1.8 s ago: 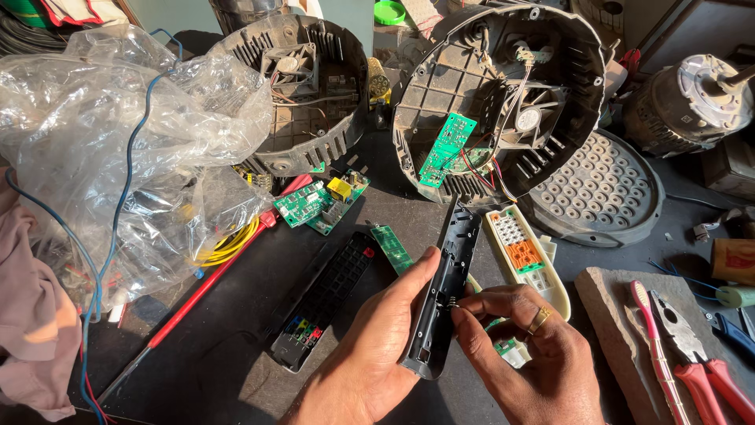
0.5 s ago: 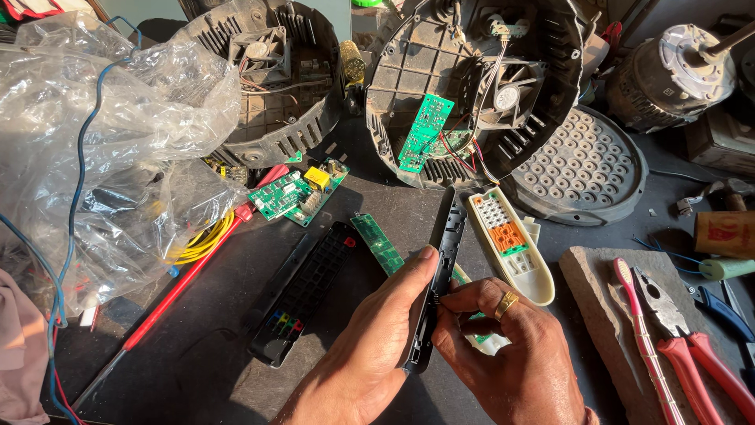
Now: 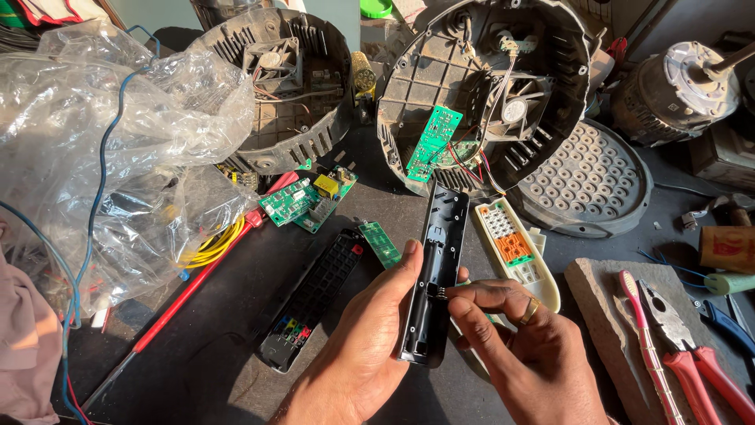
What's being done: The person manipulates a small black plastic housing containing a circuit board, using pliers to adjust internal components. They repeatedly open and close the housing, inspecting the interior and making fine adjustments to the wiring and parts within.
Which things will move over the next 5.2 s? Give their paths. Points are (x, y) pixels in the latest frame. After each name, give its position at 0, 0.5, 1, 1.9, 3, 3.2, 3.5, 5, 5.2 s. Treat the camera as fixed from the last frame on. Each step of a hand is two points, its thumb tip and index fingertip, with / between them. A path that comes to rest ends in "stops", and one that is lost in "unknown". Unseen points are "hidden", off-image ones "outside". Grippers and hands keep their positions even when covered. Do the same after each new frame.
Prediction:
black remote control back housing: (435, 274) (448, 258) (455, 246) (444, 252) (441, 253) (439, 253) (439, 252) (426, 258) (430, 257)
small metal battery spring: (440, 292) (443, 288) (456, 270) (452, 274) hidden hidden hidden hidden hidden
left hand: (407, 247)/(452, 270) (420, 248)/(453, 264) (449, 251)/(458, 272) (441, 270)/(449, 288) (442, 279)/(450, 281) (442, 279)/(443, 283) (441, 281)/(446, 280) (439, 278)/(437, 282) (437, 278)/(437, 285)
right hand: (467, 317)/(455, 306) (462, 309)/(456, 289) (470, 297)/(467, 271) (464, 303)/(464, 268) (457, 302)/(459, 274) stops

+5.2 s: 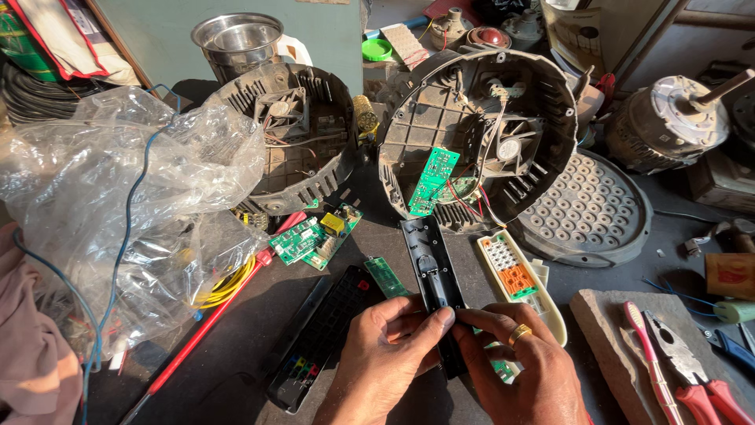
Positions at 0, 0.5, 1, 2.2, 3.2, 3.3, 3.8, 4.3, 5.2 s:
black remote control back housing: (436, 293) (432, 290) (439, 295) (507, 282) (496, 282) (495, 283) (499, 297) (494, 301) (467, 299)
clear plastic bag: (136, 207) (136, 207) (136, 207) (146, 219) (130, 198) stops
blue-handled cutting pliers: hidden hidden hidden hidden hidden hidden hidden (160, 290) (502, 280)
long blue wire: (125, 242) (125, 242) hidden (90, 253) (125, 259) (125, 259) (24, 298) (45, 307) (45, 307)
left hand: (444, 314)/(445, 320) (438, 312)/(436, 325) (442, 315)/(439, 329) (98, 154)/(59, 160) (162, 344)/(149, 341) (157, 342)/(145, 338) (120, 336)/(103, 334) (108, 357)/(77, 325) (422, 302)/(431, 295)
right hand: (461, 342)/(466, 311) (458, 343)/(456, 306) (455, 346)/(459, 308) (520, 299)/(525, 277) (491, 324)/(511, 287) (492, 324)/(512, 286) (486, 341)/(511, 288) (467, 338)/(498, 295) (508, 315)/(490, 307)

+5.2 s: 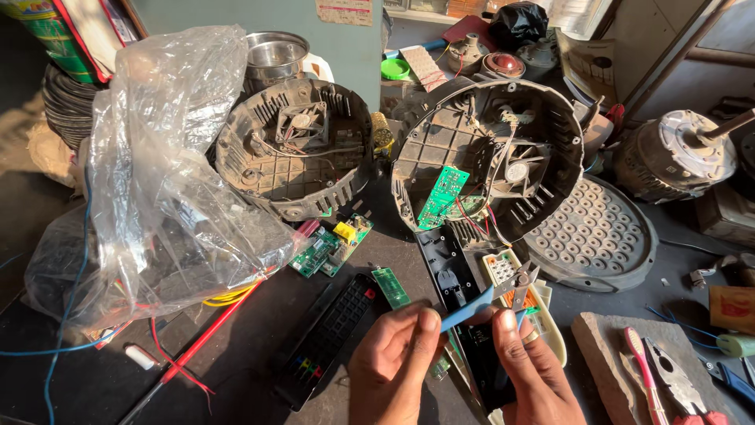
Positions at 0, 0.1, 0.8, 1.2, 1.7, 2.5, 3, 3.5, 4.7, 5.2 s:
black remote control back housing: (465, 313) (447, 328) (397, 306) (418, 305) (419, 310) (433, 300) (429, 314) (431, 315) (389, 290) (382, 298)
blue-handled cutting pliers: (498, 295) (478, 309) (470, 376) (448, 408) (422, 413) (422, 413) (422, 413) (422, 413) (424, 392) (429, 397)
left hand: (419, 312)/(429, 306) (397, 301)/(437, 302) (393, 295)/(394, 296) (400, 294)/(403, 293) (407, 302)/(409, 297) (421, 308)/(430, 296) (413, 304)/(422, 304) (414, 306)/(428, 301) (357, 288)/(395, 275) (345, 282)/(390, 278)
right hand: (505, 331)/(487, 322) (496, 336)/(482, 329) (491, 381)/(482, 357) (454, 412)/(464, 376) (475, 338)/(462, 345) (467, 343)/(457, 340) (468, 340)/(455, 337) (470, 342)/(456, 338) (442, 392)/(431, 378) (434, 419)/(442, 398)

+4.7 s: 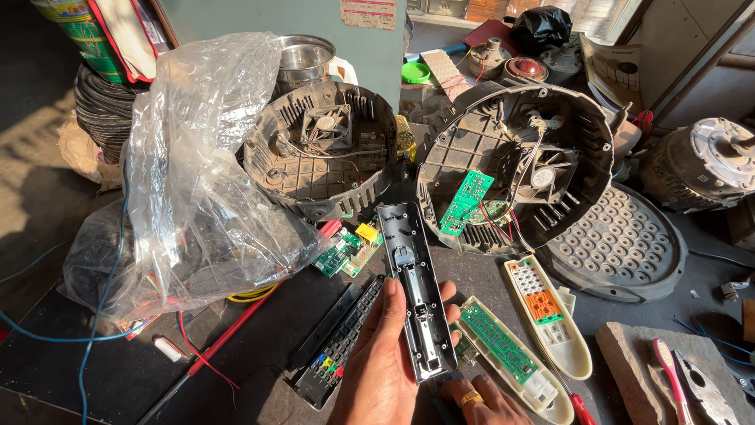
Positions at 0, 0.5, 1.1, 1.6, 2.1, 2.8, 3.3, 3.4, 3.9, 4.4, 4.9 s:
black remote control back housing: (416, 290) (409, 298) (417, 305) (429, 317) (438, 323) (443, 320) (445, 321) (445, 321) (441, 319) stops
blue-handled cutting pliers: (444, 396) (448, 401) (494, 371) (493, 387) (482, 395) (480, 388) (480, 389) (480, 389) (477, 388) stops
small metal battery spring: (425, 316) (413, 311) (421, 315) (436, 327) (447, 337) (454, 343) (457, 346) (456, 346) hidden hidden hidden
left hand: (386, 287)/(422, 275) (374, 280)/(416, 279) (406, 296)/(425, 285) (421, 317)/(438, 290) (433, 329)/(435, 283) (440, 331)/(443, 292) (444, 335)/(449, 291) (443, 333)/(447, 293) (444, 334)/(453, 309) (445, 333)/(451, 306) (445, 337)/(456, 316)
right hand: (462, 397)/(451, 382) (454, 423)/(462, 403) (512, 354)/(493, 369) (511, 376)/(507, 355) (485, 422)/(493, 361) (475, 357)/(475, 386) (472, 354)/(473, 394) (473, 355)/(471, 391) (468, 363)/(469, 400) (470, 353)/(463, 417) (471, 351)/(471, 418)

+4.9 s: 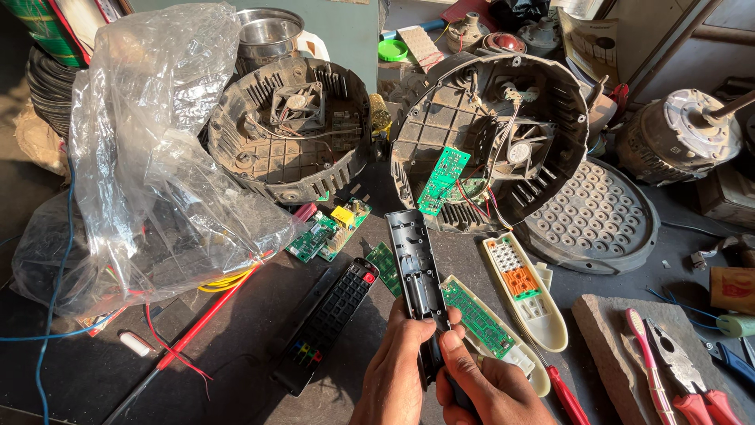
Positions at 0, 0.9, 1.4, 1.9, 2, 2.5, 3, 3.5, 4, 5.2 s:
black remote control back housing: (419, 295) (418, 292) (419, 297) (440, 305) (441, 308) (447, 312) (445, 317) stops
blue-handled cutting pliers: (451, 364) (495, 366) (476, 397) (446, 421) stops
small metal battery spring: hidden (423, 303) (421, 309) (440, 324) (443, 326) (447, 330) (450, 333) hidden hidden hidden
left hand: (422, 317)/(434, 296) (403, 293)/(425, 282) (400, 288)/(428, 291) (413, 300)/(426, 304) (416, 301)/(424, 304) (428, 307)/(444, 304) (424, 307)/(451, 310) (424, 317)/(455, 317) (426, 322)/(456, 316) (428, 328)/(453, 325)
right hand: (449, 329)/(450, 395) (503, 354)/(493, 343) (459, 383)/(469, 374) (458, 355)/(456, 331) (455, 353)/(451, 330) (451, 361)/(450, 336) (457, 357)/(458, 333) (460, 353)/(451, 329) (457, 356)/(451, 334) (458, 361)/(446, 337)

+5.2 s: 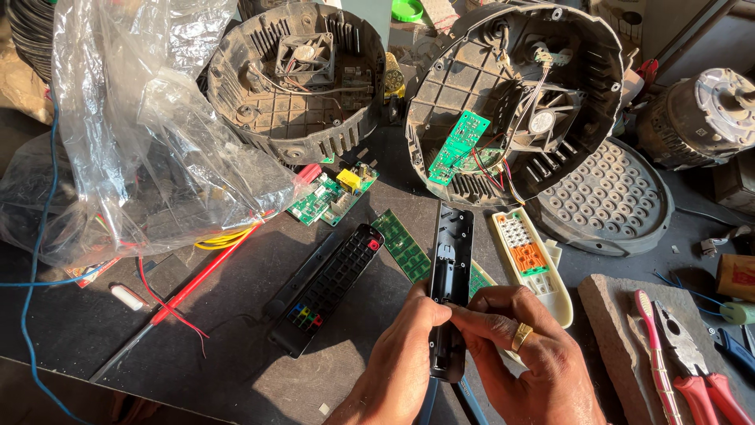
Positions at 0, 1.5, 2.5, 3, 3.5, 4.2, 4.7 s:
black remote control back housing: (451, 292) (450, 294) (466, 288) (469, 291) (467, 291) (470, 293) (478, 295)
left hand: (435, 301)/(459, 300) (436, 302)/(457, 283) (437, 302)/(458, 275) (442, 301)/(459, 277) (446, 299)/(464, 279) (446, 301)/(465, 282) (456, 296)/(476, 285)
right hand: (465, 336)/(455, 312) (484, 336)/(464, 307) (471, 335)/(476, 304) (470, 336)/(478, 307) (485, 334)/(485, 308) (467, 344)/(478, 316) (478, 338)/(489, 309)

